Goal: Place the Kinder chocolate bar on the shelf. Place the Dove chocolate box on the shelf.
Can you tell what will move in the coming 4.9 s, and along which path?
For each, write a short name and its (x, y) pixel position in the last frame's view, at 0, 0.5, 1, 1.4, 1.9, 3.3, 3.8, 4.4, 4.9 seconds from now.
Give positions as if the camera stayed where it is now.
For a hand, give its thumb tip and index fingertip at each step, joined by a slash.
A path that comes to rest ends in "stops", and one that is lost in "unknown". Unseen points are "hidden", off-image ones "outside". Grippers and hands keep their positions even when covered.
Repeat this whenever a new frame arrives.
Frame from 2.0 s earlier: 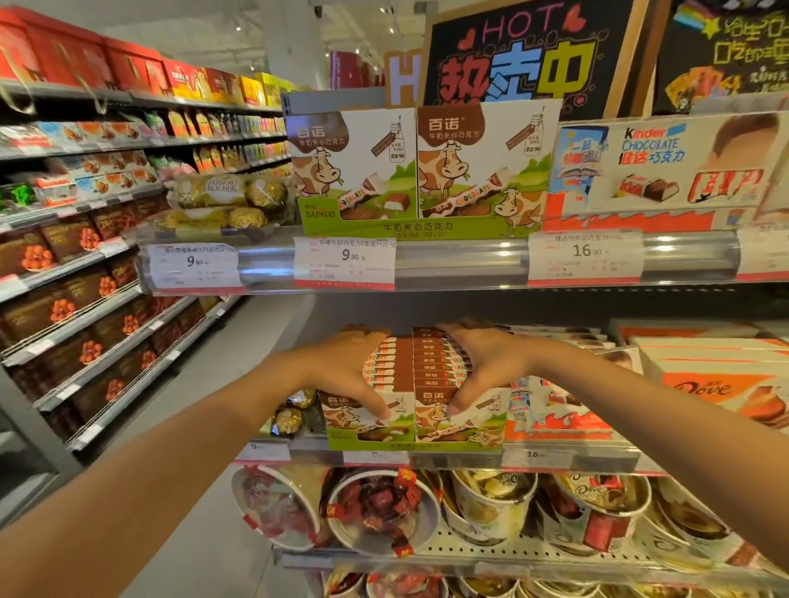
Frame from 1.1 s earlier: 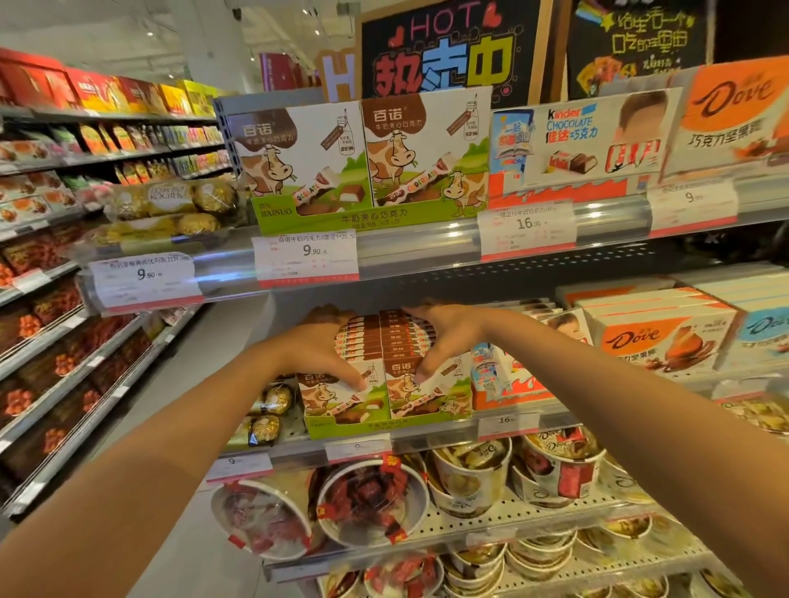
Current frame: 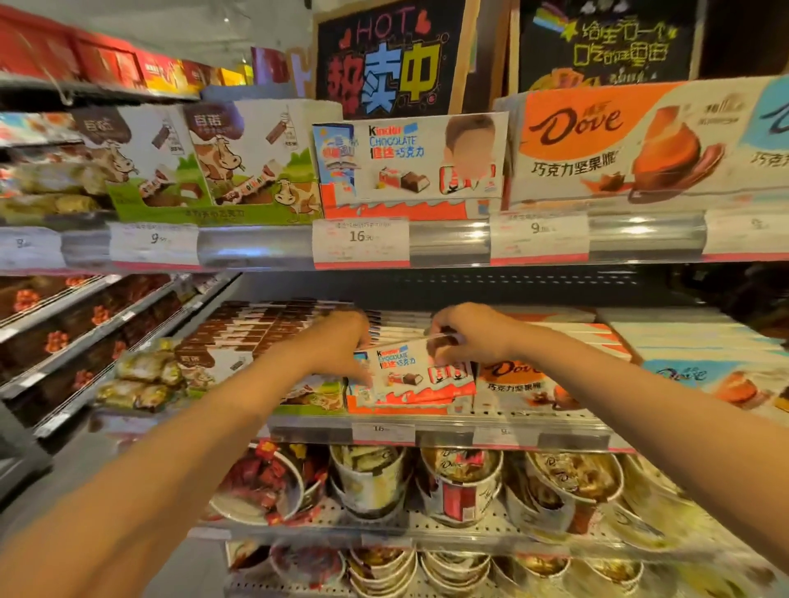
left hand: (374, 383)/(354, 356) (369, 366)/(366, 350) (377, 372)/(382, 340) (380, 369)/(385, 342) (379, 381)/(388, 338) (371, 381)/(376, 319) (368, 385)/(384, 323) (434, 376)/(438, 326) (513, 374)/(495, 320)
right hand: (432, 361)/(431, 349) (434, 369)/(448, 355) (432, 380)/(430, 344) (429, 378)/(425, 341) (429, 386)/(418, 331) (408, 351)/(417, 326) (442, 393)/(419, 324) (508, 336)/(508, 289) (570, 376)/(547, 307)

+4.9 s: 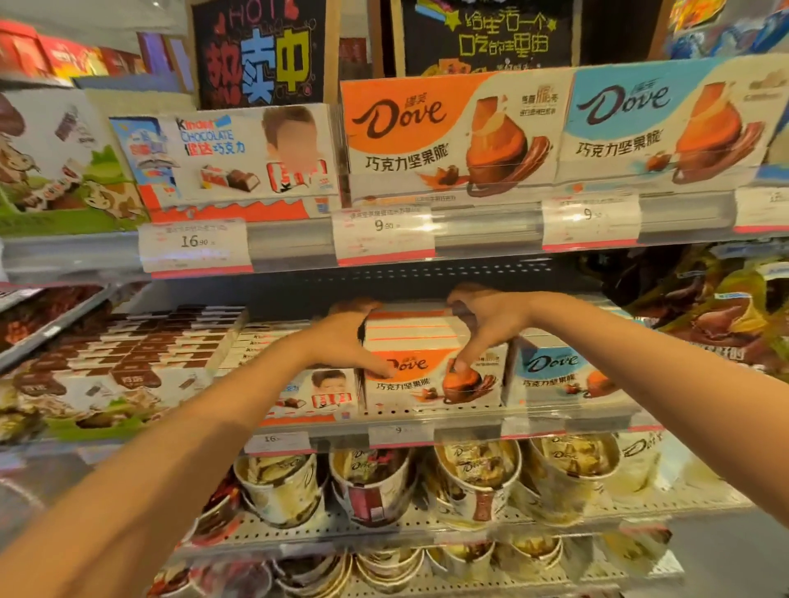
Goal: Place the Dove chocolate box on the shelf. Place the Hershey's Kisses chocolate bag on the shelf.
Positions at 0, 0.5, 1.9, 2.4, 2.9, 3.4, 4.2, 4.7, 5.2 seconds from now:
row of orange Dove chocolate boxes: (434, 371) (431, 378) (451, 380) stops
row of blue Dove chocolate boxes: (573, 367) (573, 367) (565, 367) (555, 375) (548, 374) (531, 360) stops
brown and gold Hershey's Kisses bag: (727, 327) (727, 327) (727, 327) (727, 327) (727, 327) (740, 340) (709, 349) (710, 348) (696, 346)
left hand: (398, 371)/(390, 316) (389, 380)/(381, 339) (535, 364)/(510, 314) (529, 369)/(507, 320) (543, 374)/(516, 320) (710, 329)/(696, 303) (711, 336)/(699, 334) (705, 356)/(672, 354) (680, 339)/(664, 339)
right hand: (453, 369)/(443, 301) (455, 372)/(440, 320) (592, 361)/(561, 288) (587, 366)/(550, 296) (597, 364)/(560, 313) outside/(785, 273) outside outside outside/(779, 305)

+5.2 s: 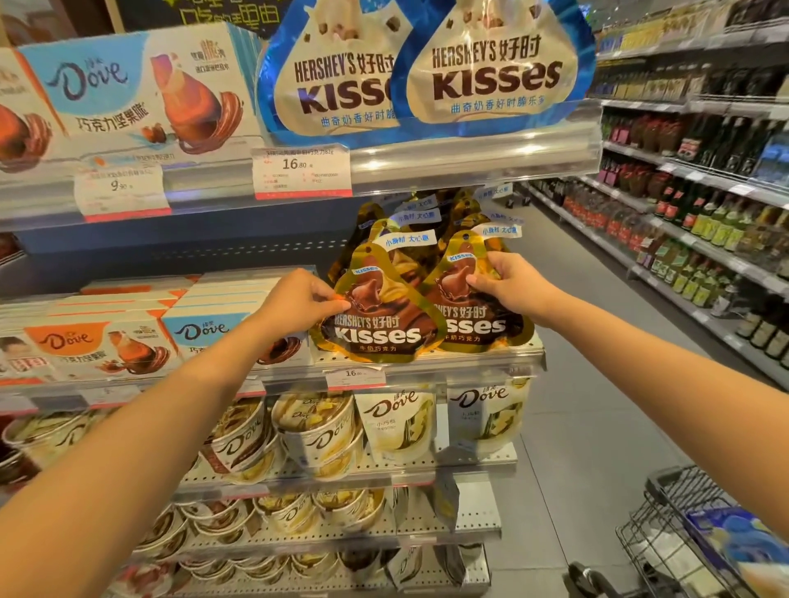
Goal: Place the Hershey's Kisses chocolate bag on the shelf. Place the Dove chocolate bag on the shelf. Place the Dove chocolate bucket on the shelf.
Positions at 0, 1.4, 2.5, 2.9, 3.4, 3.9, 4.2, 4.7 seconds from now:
white and yellow Dove chocolate bucket: (314, 425) (314, 425) (314, 425) (314, 425) (304, 423) (285, 424) (287, 423) (293, 421)
white and brown Dove chocolate bucket: (232, 434) (232, 434) (232, 434) (232, 434) (222, 423) stops
left hand: (350, 303)/(348, 304) (386, 397)/(370, 392) (375, 394)/(366, 387) (334, 441)/(339, 407) (264, 440)/(259, 404) (214, 441)/(233, 414) (204, 436)/(220, 415) (216, 427)/(213, 416)
right hand: (463, 275)/(461, 269) (486, 395)/(529, 366) (487, 404)/(523, 376) (447, 420)/(454, 406) (345, 430)/(334, 403) (308, 431)/(310, 408) (300, 431)/(306, 405) (310, 442)/(296, 421)

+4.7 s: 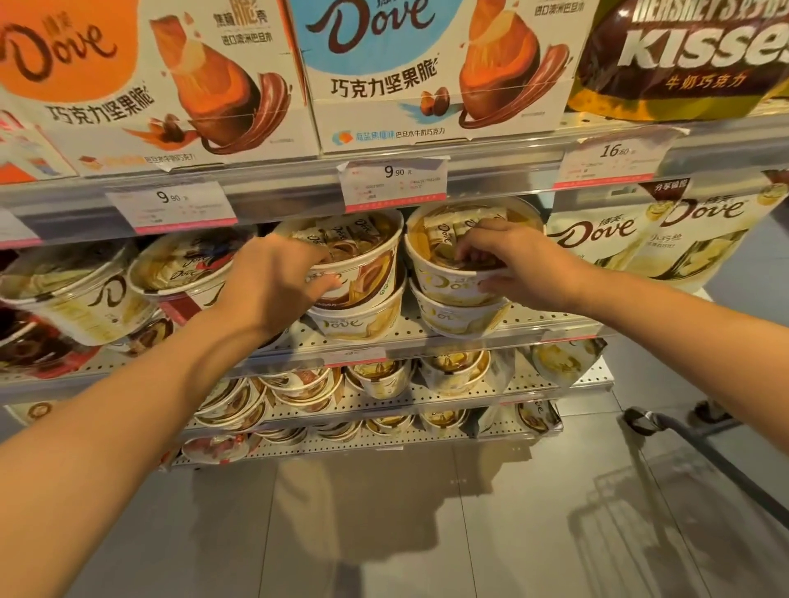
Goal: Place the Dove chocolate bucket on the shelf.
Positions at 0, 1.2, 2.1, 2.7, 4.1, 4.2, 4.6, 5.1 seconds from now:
white and yellow Dove chocolate bucket: (466, 253) (462, 253) (463, 256) (482, 253) stops
white and dark red Dove chocolate bucket: (191, 271) (191, 271) (191, 271) (192, 278) (218, 283) (220, 283) (224, 283) (227, 281)
left hand: (339, 268)/(325, 255) (338, 267)/(346, 237) (326, 285)/(332, 252) (279, 307)/(284, 252) (167, 284)/(181, 260) (163, 283)/(180, 261) (158, 277)/(177, 252) (39, 333)/(55, 279)
right hand: (482, 286)/(455, 257) (463, 287)/(439, 225) (461, 280)/(440, 217) (382, 273)/(384, 225) (223, 289)/(222, 245) (241, 288)/(235, 244) (243, 280)/(235, 246) (242, 281)/(243, 250)

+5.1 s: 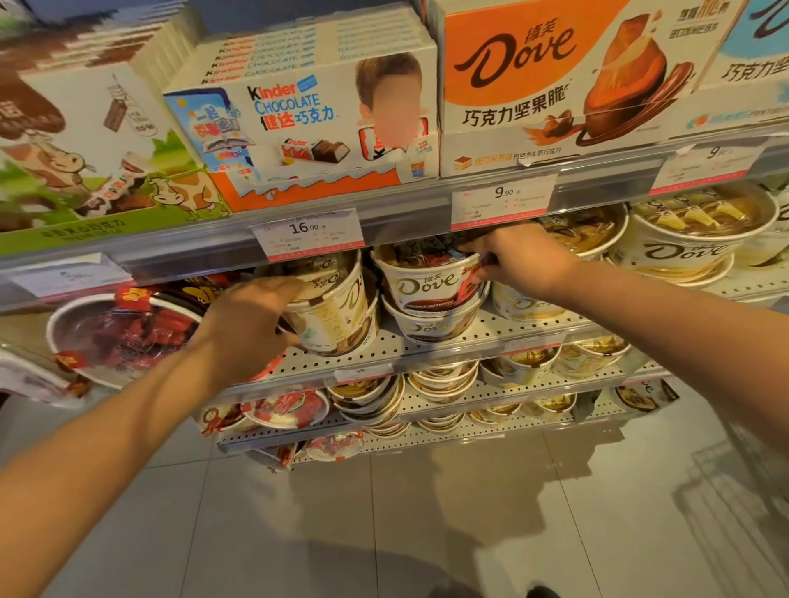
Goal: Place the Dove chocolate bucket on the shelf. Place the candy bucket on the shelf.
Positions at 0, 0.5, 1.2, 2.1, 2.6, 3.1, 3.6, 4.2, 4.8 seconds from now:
white and dark red Dove chocolate bucket: (429, 276) (430, 273) (433, 273) (430, 275) (433, 272) (451, 267) stops
dark bucket of red-wrapped candy: (136, 337) (136, 337) (136, 337) (136, 337) (136, 337) (136, 337) (172, 334) (192, 349) (151, 373)
left hand: (296, 335)/(298, 283) (309, 310)/(301, 293) (290, 305)/(312, 277) (298, 293)/(310, 265) (317, 288)/(319, 261) (266, 343)/(277, 306) (52, 375)/(53, 324) (86, 349)/(76, 348) (43, 478)/(47, 313)
right hand: (475, 273)/(462, 244) (475, 274)/(461, 244) (473, 275)/(460, 243) (410, 277)/(412, 253) (408, 282)/(411, 255) (363, 323)/(350, 295) (185, 339)/(207, 280) (174, 409)/(213, 308) (115, 376)/(158, 385)

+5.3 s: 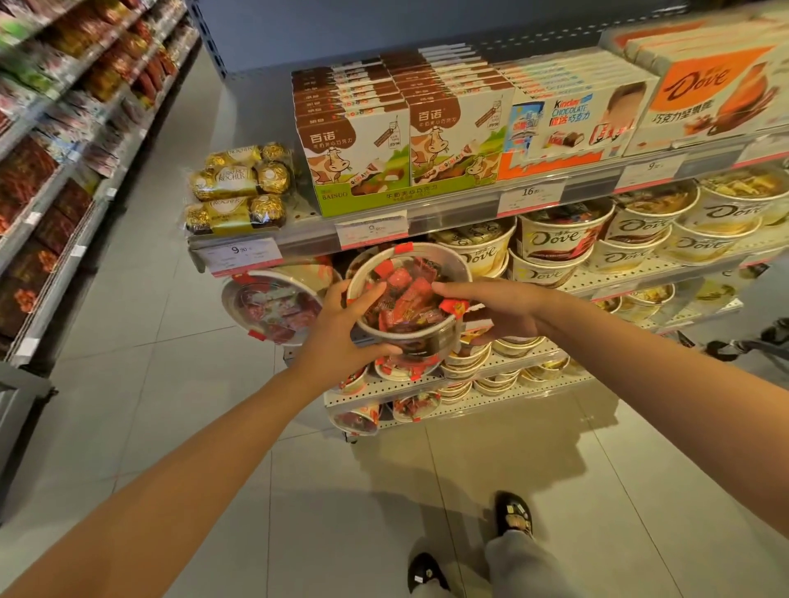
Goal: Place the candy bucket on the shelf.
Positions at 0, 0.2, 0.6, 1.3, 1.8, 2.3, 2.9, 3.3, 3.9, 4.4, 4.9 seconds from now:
dark bucket of red-wrapped candy: (409, 300) (406, 291) (391, 270) (393, 269) (387, 268) stops
white and red candy bucket: (274, 303) (274, 303) (274, 303) (274, 303) (279, 304) (287, 305) (285, 312) (277, 335) (274, 351) (288, 296) (294, 285)
left hand: (398, 348)/(380, 279) (404, 324)/(374, 268) (388, 292)/(355, 247) (352, 276)/(359, 241) (309, 328)/(317, 306) (256, 321)/(243, 297) (249, 353)/(251, 335) (229, 359)/(262, 341) (227, 353)/(264, 344) (232, 282)/(264, 278) (253, 274)/(251, 265)
right hand: (436, 294)/(431, 301) (428, 286)/(425, 287) (400, 278)/(407, 254) (410, 246)/(412, 238) (399, 281)/(390, 262) (310, 306)/(319, 267) (326, 316)/(309, 278) (318, 314)/(306, 327) (284, 378)/(292, 302) (287, 335)/(299, 277) (333, 306)/(305, 264)

